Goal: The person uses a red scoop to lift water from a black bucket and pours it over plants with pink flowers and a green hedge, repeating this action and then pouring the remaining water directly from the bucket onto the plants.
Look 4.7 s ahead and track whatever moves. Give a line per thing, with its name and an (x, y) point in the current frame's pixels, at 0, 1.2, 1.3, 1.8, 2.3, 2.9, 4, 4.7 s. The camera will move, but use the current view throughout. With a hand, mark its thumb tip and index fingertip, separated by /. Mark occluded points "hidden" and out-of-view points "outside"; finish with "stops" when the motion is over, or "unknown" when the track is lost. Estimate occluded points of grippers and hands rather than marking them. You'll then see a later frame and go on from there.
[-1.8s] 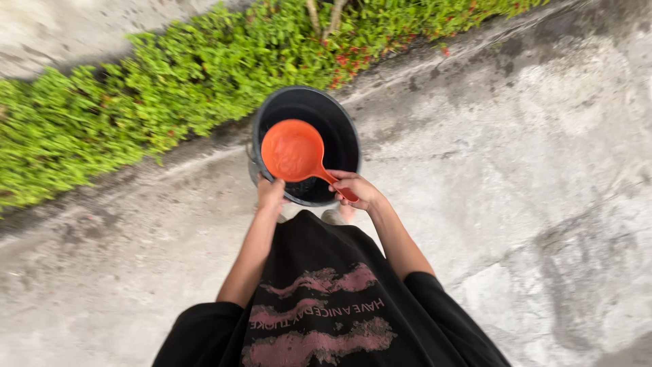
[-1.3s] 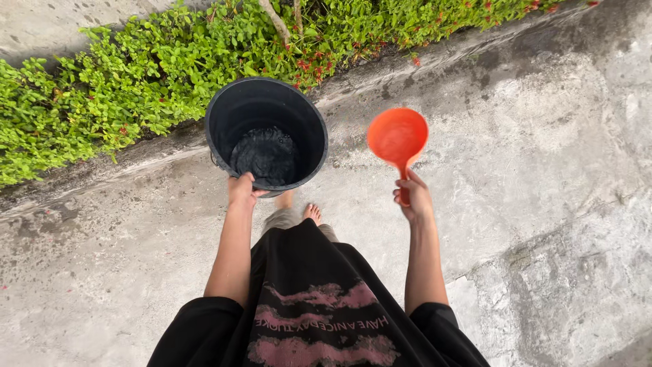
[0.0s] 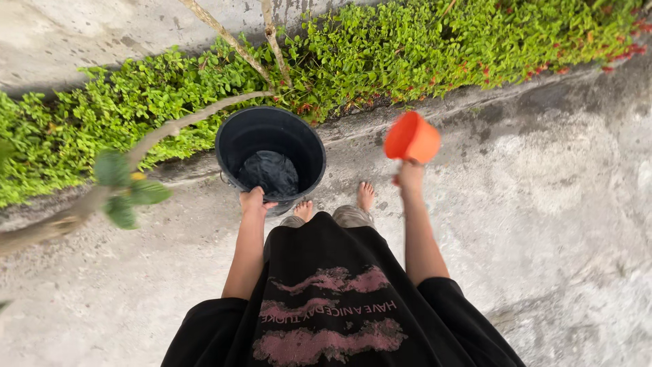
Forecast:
black plastic bucket: (270, 158) (484, 125) (499, 120) (555, 94) (576, 53) (594, 33) (540, 77) (517, 106)
red plastic scoop: (412, 141) (454, 135) (464, 128) (610, 92) (648, 134) outside (635, 37) (626, 41)
left hand: (262, 190)/(260, 184) (444, 138)/(432, 115) (460, 131)/(449, 107) (513, 95)/(514, 94) (541, 62)/(540, 62) (572, 59)/(566, 60) (546, 111)/(527, 108) (543, 136)/(521, 140)
right hand: (404, 160)/(404, 155) (460, 165)/(452, 160) (475, 155)/(467, 148) (604, 143)/(597, 131) (635, 163)/(630, 156) outside (650, 62)/(641, 58) (618, 43)/(613, 41)

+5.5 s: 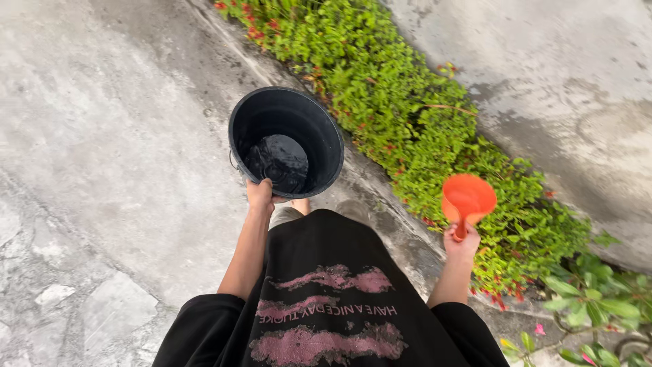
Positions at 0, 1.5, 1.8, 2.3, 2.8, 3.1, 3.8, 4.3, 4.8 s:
black plastic bucket: (286, 143) outside outside outside outside outside outside outside outside
red plastic scoop: (468, 202) (68, 6) outside outside outside outside outside outside outside
left hand: (270, 181)/(261, 168) (47, 34)/(23, 41) outside outside outside outside outside outside outside
right hand: (467, 211)/(460, 206) (118, 38)/(95, 8) outside outside outside outside outside outside outside

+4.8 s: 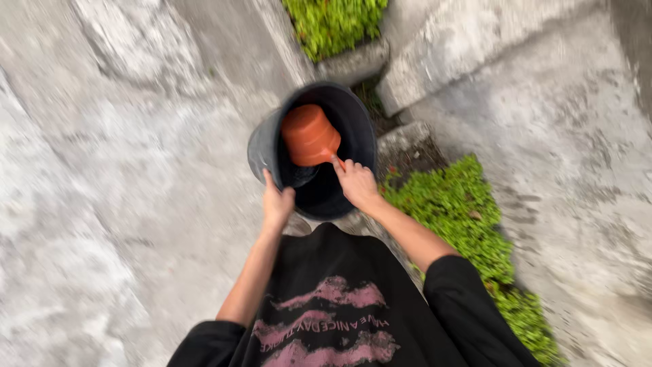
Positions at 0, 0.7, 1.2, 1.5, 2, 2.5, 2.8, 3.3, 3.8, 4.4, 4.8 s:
black plastic bucket: (314, 151) (254, 33) outside outside outside outside outside outside outside outside outside
red plastic scoop: (311, 137) (297, 32) (377, 10) outside outside outside outside outside outside outside outside
left hand: (287, 189)/(263, 170) (226, 70)/(218, 54) outside outside outside outside outside outside outside outside outside
right hand: (348, 180)/(335, 155) (328, 79)/(321, 74) (360, 23)/(361, 22) outside outside outside outside outside outside outside outside

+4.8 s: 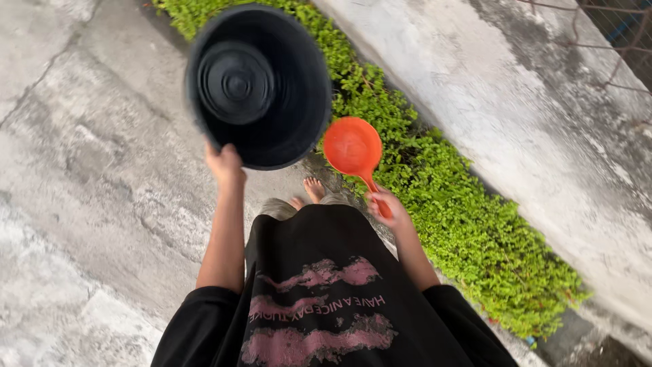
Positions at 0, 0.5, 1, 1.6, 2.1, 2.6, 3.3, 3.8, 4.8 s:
black plastic bucket: (259, 88) (186, 82) (139, 69) (154, 56) (231, 75) (213, 91) (57, 2) outside outside
red plastic scoop: (354, 150) (431, 193) (322, 70) outside (444, 199) (400, 193) outside outside outside
left hand: (232, 147)/(211, 129) (185, 133)/(168, 120) (137, 116)/(129, 106) (149, 98)/(138, 88) (206, 119)/(201, 99) (194, 136)/(192, 119) (51, 59)/(21, 43) outside outside
right hand: (374, 193)/(368, 182) (413, 201)/(414, 201) (311, 90)/(315, 85) (271, 32)/(275, 28) (428, 209)/(425, 210) (365, 205)/(374, 207) outside outside outside

